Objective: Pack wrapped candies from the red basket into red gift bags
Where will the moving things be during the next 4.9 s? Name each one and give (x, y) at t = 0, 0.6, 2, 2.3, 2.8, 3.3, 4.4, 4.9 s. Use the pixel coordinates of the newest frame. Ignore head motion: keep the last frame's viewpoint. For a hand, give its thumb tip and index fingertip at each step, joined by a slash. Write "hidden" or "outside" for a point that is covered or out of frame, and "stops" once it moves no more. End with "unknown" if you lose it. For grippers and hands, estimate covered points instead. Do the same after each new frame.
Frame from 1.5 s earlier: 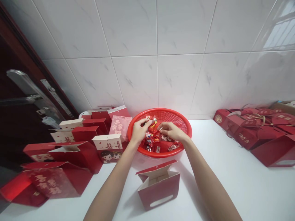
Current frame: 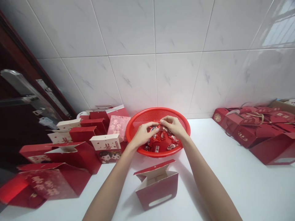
handful of red wrapped candies: (157, 134) (158, 134) (157, 134) (157, 134) (153, 130) (154, 132) (150, 130) (150, 129)
left hand: (160, 129)/(161, 125) (160, 128)/(160, 121) (159, 125)/(158, 118) (159, 125)/(159, 124) (146, 117)/(144, 119) (148, 124)/(146, 127) (145, 120)/(144, 121) (144, 120)/(143, 119)
right hand: (159, 120)/(161, 123) (159, 125)/(158, 119) (156, 121)/(153, 115) (157, 120)/(151, 116) (167, 125)/(167, 120) (164, 148)/(168, 128) (163, 135)/(160, 132) (163, 154)/(162, 136)

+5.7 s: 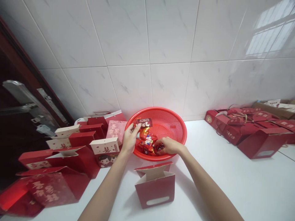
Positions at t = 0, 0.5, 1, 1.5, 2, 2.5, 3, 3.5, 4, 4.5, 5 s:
handful of red wrapped candies: (147, 133) (147, 132) (148, 133) (153, 138) (153, 138) stops
left hand: (143, 124)/(141, 124) (142, 124)/(141, 123) (142, 124)/(141, 122) (153, 132)/(152, 128) (153, 133)/(153, 129) (151, 131)/(152, 129) (151, 131)/(154, 132) (151, 132)/(153, 131) (151, 132)/(152, 133) (151, 132)/(150, 137) (153, 133)/(152, 139)
right hand: (159, 154)/(153, 150) (162, 148)/(159, 148) (160, 137)/(159, 134) (156, 137)/(154, 127) (154, 134)/(151, 131) (154, 131)/(152, 129) (154, 132)/(152, 131) (154, 132)/(152, 131) (153, 134)/(152, 131) (153, 135)/(156, 134) (153, 136)/(154, 132)

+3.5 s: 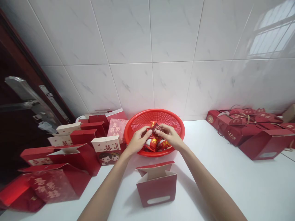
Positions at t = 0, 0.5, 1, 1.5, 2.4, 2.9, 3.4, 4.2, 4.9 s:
left hand: (152, 130)/(154, 130) (153, 131)/(153, 132) (153, 131)/(151, 136) (154, 132)/(153, 138) (152, 129)/(155, 129) (151, 128)/(153, 131) (152, 128)/(155, 131) (151, 128)/(154, 130) (151, 127)/(154, 129)
right hand: (155, 131)/(154, 130) (154, 133)/(154, 130) (154, 134)/(158, 134) (154, 135)/(156, 131) (153, 132)/(154, 133) (153, 131)/(153, 132) (155, 130)/(157, 132) (159, 124)/(162, 129) (154, 127)/(155, 129)

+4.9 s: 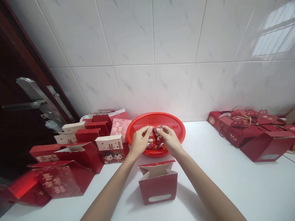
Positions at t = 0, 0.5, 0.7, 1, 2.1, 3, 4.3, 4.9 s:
red gift bag with oval window: (158, 184) (158, 184) (158, 184) (158, 184) (161, 178) (165, 184) (165, 181) (168, 181)
handful of red wrapped candies: (155, 138) (155, 139) (155, 139) (154, 138) (158, 140) (168, 165) (162, 178) (167, 167)
left hand: (153, 127)/(155, 128) (152, 127)/(154, 124) (151, 126)/(153, 124) (148, 124)/(150, 121) (158, 169)/(162, 156) (163, 196)/(166, 165) (165, 189)/(164, 166) (169, 184)/(167, 165)
right hand: (156, 127)/(157, 129) (153, 131)/(155, 127) (152, 133)/(152, 128) (153, 133)/(153, 130) (166, 145)/(168, 134) (170, 175)/(184, 174) (169, 180)/(171, 187) (171, 172)/(175, 177)

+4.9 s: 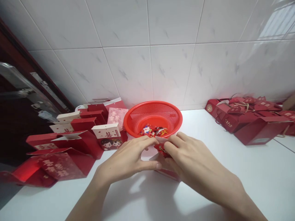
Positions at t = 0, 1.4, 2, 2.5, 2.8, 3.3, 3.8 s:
red gift bag with oval window: (163, 163) (166, 166) (166, 167) (167, 168) (168, 172) (168, 176) (165, 167)
handful of red wrapped candies: (162, 151) (164, 161) (164, 162) (164, 164) (165, 165) (169, 172) hidden
left hand: (164, 166)/(162, 149) (162, 177)/(155, 166) (163, 177)/(157, 165) (162, 177)/(157, 165) (161, 181)/(155, 169) (163, 185)/(158, 175) (160, 158)/(154, 160)
right hand: (166, 155)/(169, 160) (170, 165)/(175, 174) (173, 162)/(181, 177) (173, 163)/(178, 176) (173, 165)/(176, 173) (178, 162)/(183, 165) (176, 158)/(175, 149)

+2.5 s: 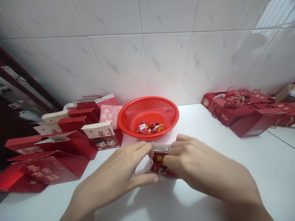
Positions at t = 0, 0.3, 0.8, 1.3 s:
red gift bag with oval window: (163, 166) (164, 170) (165, 175) (161, 166)
handful of red wrapped candies: (160, 163) (161, 165) (166, 172) hidden
left hand: (158, 177)/(152, 164) (157, 181)/(151, 169) (160, 185)/(154, 174) (155, 157)/(150, 159)
right hand: (170, 161)/(175, 175) (169, 165)/(172, 173) (174, 161)/(179, 163) (172, 156)/(171, 146)

